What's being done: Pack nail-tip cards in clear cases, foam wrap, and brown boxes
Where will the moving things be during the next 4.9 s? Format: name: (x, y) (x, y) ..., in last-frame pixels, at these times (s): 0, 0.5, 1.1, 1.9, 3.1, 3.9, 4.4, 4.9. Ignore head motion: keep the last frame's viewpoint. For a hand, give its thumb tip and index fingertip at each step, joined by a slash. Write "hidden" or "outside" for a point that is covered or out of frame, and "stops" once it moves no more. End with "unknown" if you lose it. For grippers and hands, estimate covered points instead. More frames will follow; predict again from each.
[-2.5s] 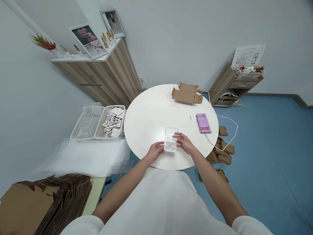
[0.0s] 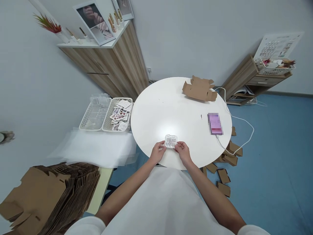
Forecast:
clear plastic case with nail-tip card: (171, 141) (148, 131) (139, 125) (139, 119) stops
left hand: (166, 147)/(165, 142) (144, 136)/(143, 131) (137, 130)/(135, 126) (137, 126)/(134, 122) (136, 134)/(135, 129) (115, 157)/(113, 154) (108, 154)/(108, 153) (106, 153)/(107, 151)
right hand: (176, 145)/(177, 143) (152, 135)/(153, 132) (141, 129)/(144, 125) (138, 124)/(143, 121) (146, 134)/(149, 130) (122, 150)/(122, 145) (111, 149)/(108, 142) (104, 155)/(103, 152)

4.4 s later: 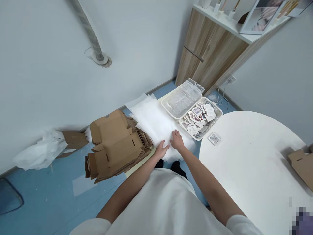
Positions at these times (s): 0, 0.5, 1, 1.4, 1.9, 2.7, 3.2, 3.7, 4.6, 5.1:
white foam wrap sheet: (159, 124) (157, 125) (157, 125) (158, 125) (202, 151) (234, 190) (236, 191) (241, 187) stops
left hand: (168, 145)/(165, 140) (167, 143)/(165, 139) (168, 143)/(166, 139) (169, 148)/(165, 140) (192, 158)/(184, 146) (221, 185)/(222, 170) (220, 196)/(224, 189) (225, 194)/(228, 186) (211, 147)/(209, 136) (208, 146)/(209, 139)
right hand: (171, 141)/(171, 132) (165, 143)/(165, 139) (171, 140)/(168, 136) (183, 142)/(178, 135) (226, 175)/(228, 165) (246, 223)/(245, 213) (241, 224)/(238, 213) (244, 218)/(241, 210) (221, 163)/(224, 155) (215, 156)/(218, 148)

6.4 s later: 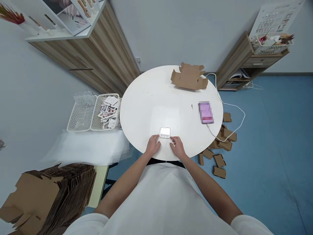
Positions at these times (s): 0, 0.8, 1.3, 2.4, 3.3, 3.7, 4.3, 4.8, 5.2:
clear plastic case with nail-tip card: (165, 133) (162, 140) (162, 140) hidden hidden hidden hidden hidden hidden
white foam wrap sheet: (165, 127) (161, 133) (162, 133) (161, 134) (161, 138) (161, 138) (162, 138) (161, 138) (163, 135)
left hand: (158, 142)/(160, 136) (153, 150)/(154, 152) (151, 145)/(152, 146) (156, 150)/(158, 146) (154, 141)/(156, 139) (150, 139)/(150, 137) (156, 147)/(160, 142) (156, 146)/(160, 143) (159, 144)/(164, 140)
right hand: (171, 144)/(169, 138) (167, 153)/(167, 153) (173, 147)/(172, 149) (163, 151)/(162, 145) (164, 140)/(165, 138) (173, 139)/(172, 137) (172, 147)/(179, 141) (169, 143)/(171, 141) (174, 141)/(175, 139)

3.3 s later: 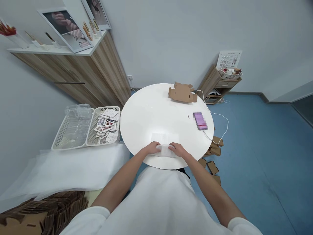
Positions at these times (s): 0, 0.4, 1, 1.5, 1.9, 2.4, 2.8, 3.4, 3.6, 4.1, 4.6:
left hand: (160, 151)/(160, 148) (155, 149)/(154, 148) (163, 156)/(165, 151) (162, 156)/(166, 151) (165, 153)/(169, 149) (167, 157)/(171, 149) (161, 153)/(153, 145) (155, 149)/(154, 149) (157, 149)/(156, 150) (166, 158)/(167, 151) (164, 154)/(166, 149)
right hand: (170, 148)/(169, 147) (177, 147)/(175, 145) (178, 154)/(182, 148) (175, 151)/(175, 148) (179, 148)/(178, 146) (174, 148)/(173, 143) (171, 153)/(170, 143) (167, 156)/(165, 146) (167, 155)/(165, 146) (167, 148)/(166, 146) (168, 148)/(168, 145)

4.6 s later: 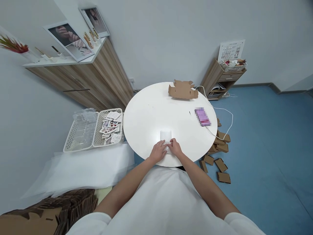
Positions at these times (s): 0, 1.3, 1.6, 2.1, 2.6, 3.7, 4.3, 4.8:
white foam wrap sheet: (166, 140) (166, 142) (166, 142) (166, 141) (166, 141) (138, 129) (130, 125) (131, 125)
left hand: (166, 152)/(168, 146) (165, 146)/(165, 148) (162, 143)/(161, 140) (161, 143)/(162, 141) (160, 143)/(158, 142) (136, 135)/(135, 132) (134, 136)/(128, 128) (135, 138)/(128, 130)
right hand: (170, 145)/(170, 143) (168, 150)/(169, 149) (168, 145)/(170, 144) (169, 142)/(168, 142) (173, 143)/(172, 142) (142, 134)/(143, 129) (135, 131)/(136, 124) (138, 135)/(141, 127)

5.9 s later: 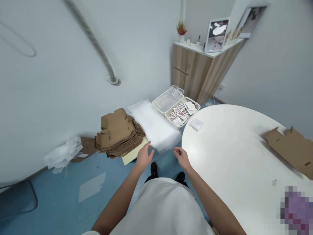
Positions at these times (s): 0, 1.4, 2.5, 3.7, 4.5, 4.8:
flat brown cardboard box blank: (114, 128) (117, 127) (114, 125) (160, 129) (224, 171) (223, 168)
left hand: (153, 150)/(151, 142) (119, 145)/(117, 137) (107, 140)/(112, 138) (133, 139)/(133, 131) (204, 161)/(207, 154) (205, 160)/(208, 153)
right hand: (175, 151)/(174, 149) (128, 123)/(129, 122) (120, 134)/(127, 126) unknown

